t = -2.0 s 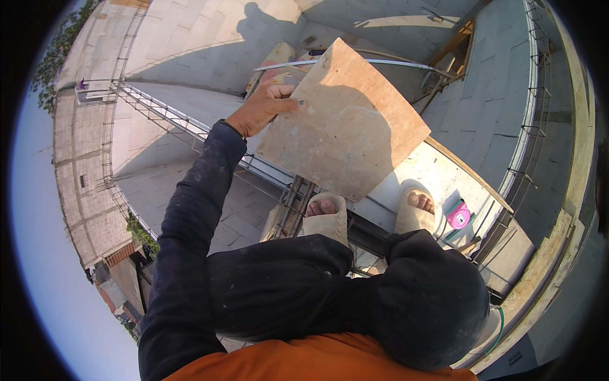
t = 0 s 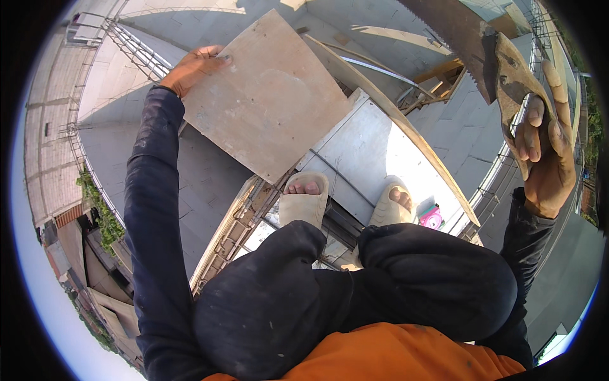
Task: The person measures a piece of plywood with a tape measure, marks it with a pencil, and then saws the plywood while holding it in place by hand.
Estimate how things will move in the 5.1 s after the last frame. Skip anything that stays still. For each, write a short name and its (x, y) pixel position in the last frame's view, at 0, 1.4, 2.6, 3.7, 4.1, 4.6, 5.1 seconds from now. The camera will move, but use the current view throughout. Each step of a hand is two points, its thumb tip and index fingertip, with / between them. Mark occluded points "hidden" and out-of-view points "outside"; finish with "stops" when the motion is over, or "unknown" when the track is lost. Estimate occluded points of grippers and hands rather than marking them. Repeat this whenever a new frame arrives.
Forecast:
square plywood sheet: (265, 97) (289, 132) (286, 135) (291, 133) (292, 133) (298, 127) (284, 125)
hand saw with wooden handle: (466, 38) (270, 107) (251, 89) (267, 114) (272, 112) (271, 2) outside
left hand: (233, 61)/(237, 60) (258, 94)/(260, 94) (257, 92)/(259, 95) (260, 90)/(262, 93) (260, 90)/(261, 95) (265, 93)/(266, 95) (253, 99)/(256, 97)
right hand: (551, 121)/(533, 63) (298, 147)/(302, 111) (271, 112)/(276, 94) (283, 127)/(294, 111) (285, 131)/(296, 114) outside outside

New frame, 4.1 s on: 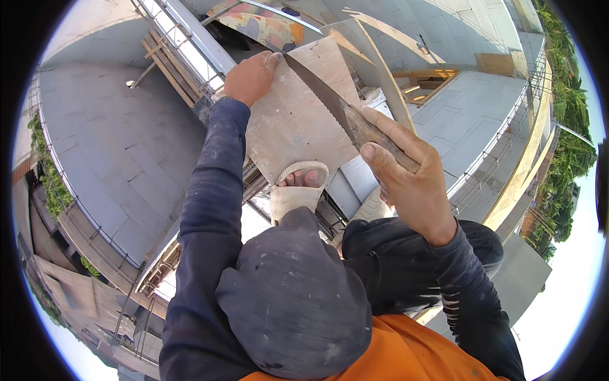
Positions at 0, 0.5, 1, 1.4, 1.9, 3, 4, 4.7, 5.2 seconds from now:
square plywood sheet: (298, 112) (304, 107) (302, 105) (334, 115) (343, 86) (323, 105) (337, 102) stops
hand saw with wooden handle: (329, 100) (465, 28) (508, 32) (491, 20) (507, 38) (320, 64) (284, 147) (288, 143) (289, 126)
left hand: (278, 57)/(271, 60) (281, 61)/(276, 62) (279, 67)/(277, 64) (338, 57)/(331, 45) (275, 86)/(281, 80) (268, 126)/(257, 109) (261, 69)/(267, 85) stops
right hand: (351, 131)/(351, 110) (516, 68)/(497, 29) (557, 52)/(544, 64) (516, 29)/(509, 25) (515, 46)/(508, 27) (346, 119)/(354, 81) (303, 229)/(315, 178) (301, 234)/(310, 187) (299, 220)/(307, 176)

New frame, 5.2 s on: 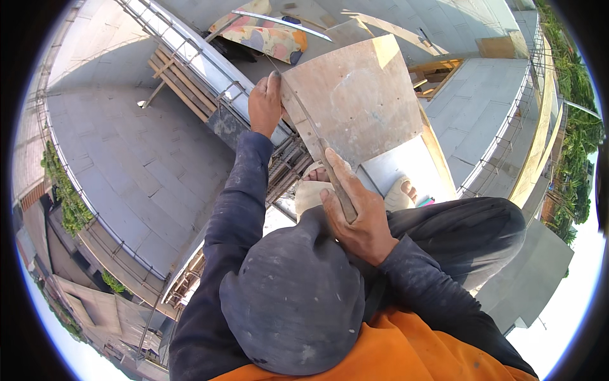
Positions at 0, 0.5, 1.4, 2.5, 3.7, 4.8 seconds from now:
square plywood sheet: (352, 102) (351, 102) (353, 99) (352, 99) (344, 95) (336, 97)
hand saw with wooden handle: (309, 124) (303, 120) (295, 99) (311, 131) (293, 116) (302, 134)
left hand: (274, 74)/(282, 88) (273, 75)/(282, 89) (272, 76)/(279, 89) (272, 78)/(277, 92) (269, 89)/(270, 98) (265, 91)/(267, 102)
right hand: (327, 213)/(332, 170) (317, 183)/(320, 141) (313, 161)/(314, 126) (330, 188)/(326, 157) (324, 177)/(323, 144) (331, 190)/(329, 155)

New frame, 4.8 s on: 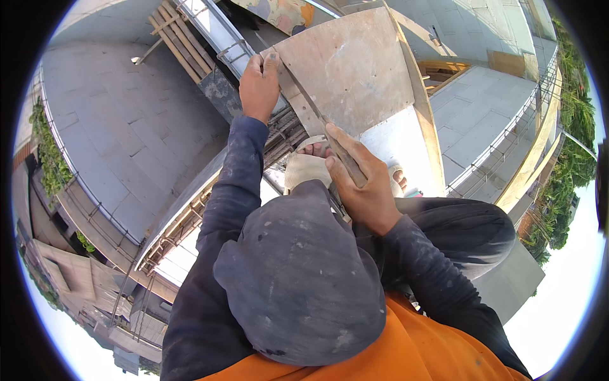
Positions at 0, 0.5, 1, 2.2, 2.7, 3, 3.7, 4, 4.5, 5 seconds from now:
square plywood sheet: (343, 73) (343, 73) (342, 74) (348, 77) (323, 71) (324, 53) outside outside (343, 48) (331, 72)
hand saw with wooden handle: (309, 103) (322, 118) (334, 138) (445, 207) (413, 210) (392, 200) (406, 189) (415, 183) stops
small plywood offcut strip: hidden hidden hidden (375, 169) (382, 156) (382, 156) (380, 158) (455, 80) outside hidden
left hand: (272, 55)/(271, 67) (286, 80)/(284, 91) (285, 81)/(283, 92) (365, 171)/(362, 160) (327, 24)/(318, 23) (321, 6)/(314, 6) outside outside (291, 1)/(294, 10) (312, 55)/(307, 45)
right hand: (332, 167)/(334, 130) (350, 187)/(355, 146) (351, 191)/(356, 152) (483, 264)/(472, 253) (440, 252)/(429, 249) (411, 241)/(405, 242) (381, 161)/(386, 149) (448, 96)/(459, 89) (423, 31)/(407, 4) (377, 45)/(364, 42)

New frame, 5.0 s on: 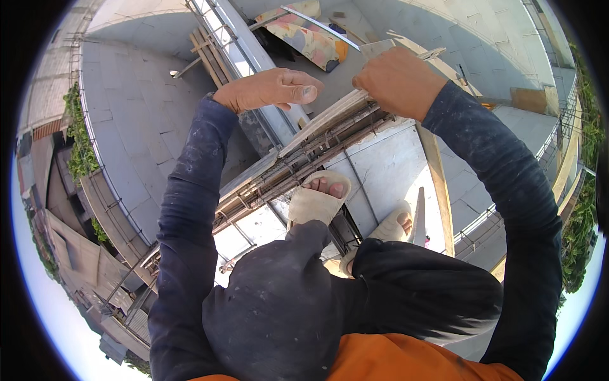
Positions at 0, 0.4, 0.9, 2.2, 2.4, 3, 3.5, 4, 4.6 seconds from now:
square plywood sheet: (338, 112) (331, 104) (351, 100) (372, 91) (371, 92) (364, 100) (363, 98) (375, 97) (382, 92)
left hand: (311, 97)/(316, 85) (308, 130)/(312, 107) (316, 126)/(320, 109) (320, 122)/(321, 107) (319, 120)/(320, 105) (324, 129)/(326, 113) (329, 123)/(334, 106) (324, 126)/(330, 109) (321, 126)/(326, 108)
right hand: (379, 86)/(367, 83) (359, 81)/(353, 80) (365, 88)/(355, 83) (349, 32)/(356, 12) (349, 39)/(357, 13) (328, 67)/(329, 39) (332, 65)/(341, 51) (324, 66)/(331, 48) (404, 29)/(398, 31)

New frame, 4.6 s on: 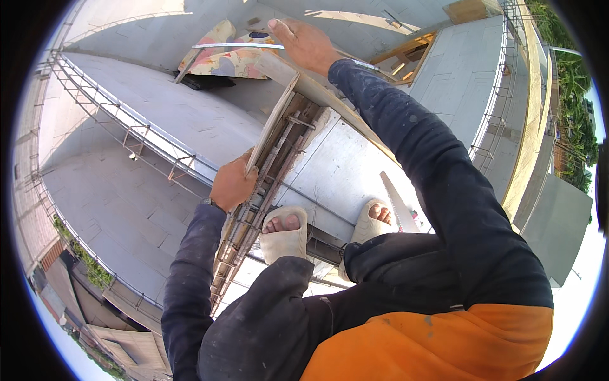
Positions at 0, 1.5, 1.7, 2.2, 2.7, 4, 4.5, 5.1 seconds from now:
square plywood sheet: (274, 122) (269, 135) (270, 130) (275, 127) (286, 108) (286, 113) (270, 151) (258, 149)
left hand: (253, 170)/(250, 148) (283, 114)/(282, 112) (268, 97)/(268, 99) (293, 103)/(288, 102) (280, 126)/(280, 104) (278, 121)/(278, 101) (272, 128)/(267, 119) (265, 171)/(259, 153)
right hand: (269, 33)/(275, 32) (322, 109)/(310, 92) (323, 110)/(310, 93) (319, 106)/(312, 85) (244, 53)/(254, 14) (273, 58)/(289, 54) (314, 86)/(313, 69) (217, 95)/(220, 65)

